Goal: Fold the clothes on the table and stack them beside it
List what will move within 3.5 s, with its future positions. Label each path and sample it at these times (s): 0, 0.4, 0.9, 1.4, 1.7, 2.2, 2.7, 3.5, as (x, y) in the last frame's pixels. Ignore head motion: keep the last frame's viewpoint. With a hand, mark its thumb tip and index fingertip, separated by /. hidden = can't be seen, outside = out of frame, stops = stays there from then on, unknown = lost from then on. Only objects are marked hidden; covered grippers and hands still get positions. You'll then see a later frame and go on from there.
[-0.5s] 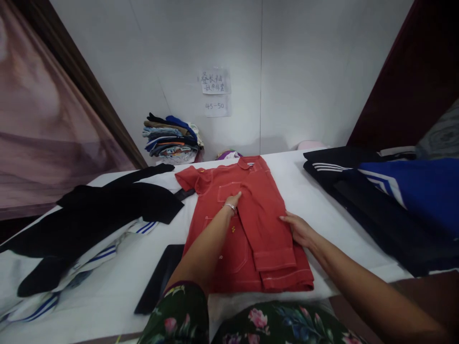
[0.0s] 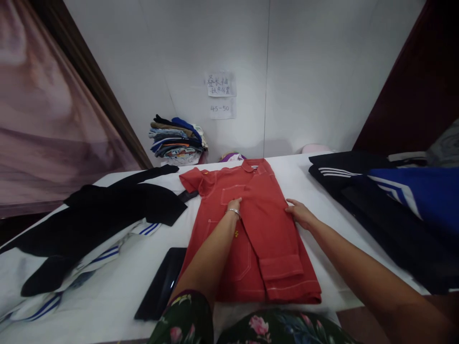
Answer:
right hand: (284, 210)/(282, 200) (276, 193)/(275, 187) (264, 205)/(266, 195) (270, 242)/(268, 226) (283, 278)/(277, 249) (295, 290)/(285, 265) (279, 275)/(274, 251) (258, 245)/(257, 228)

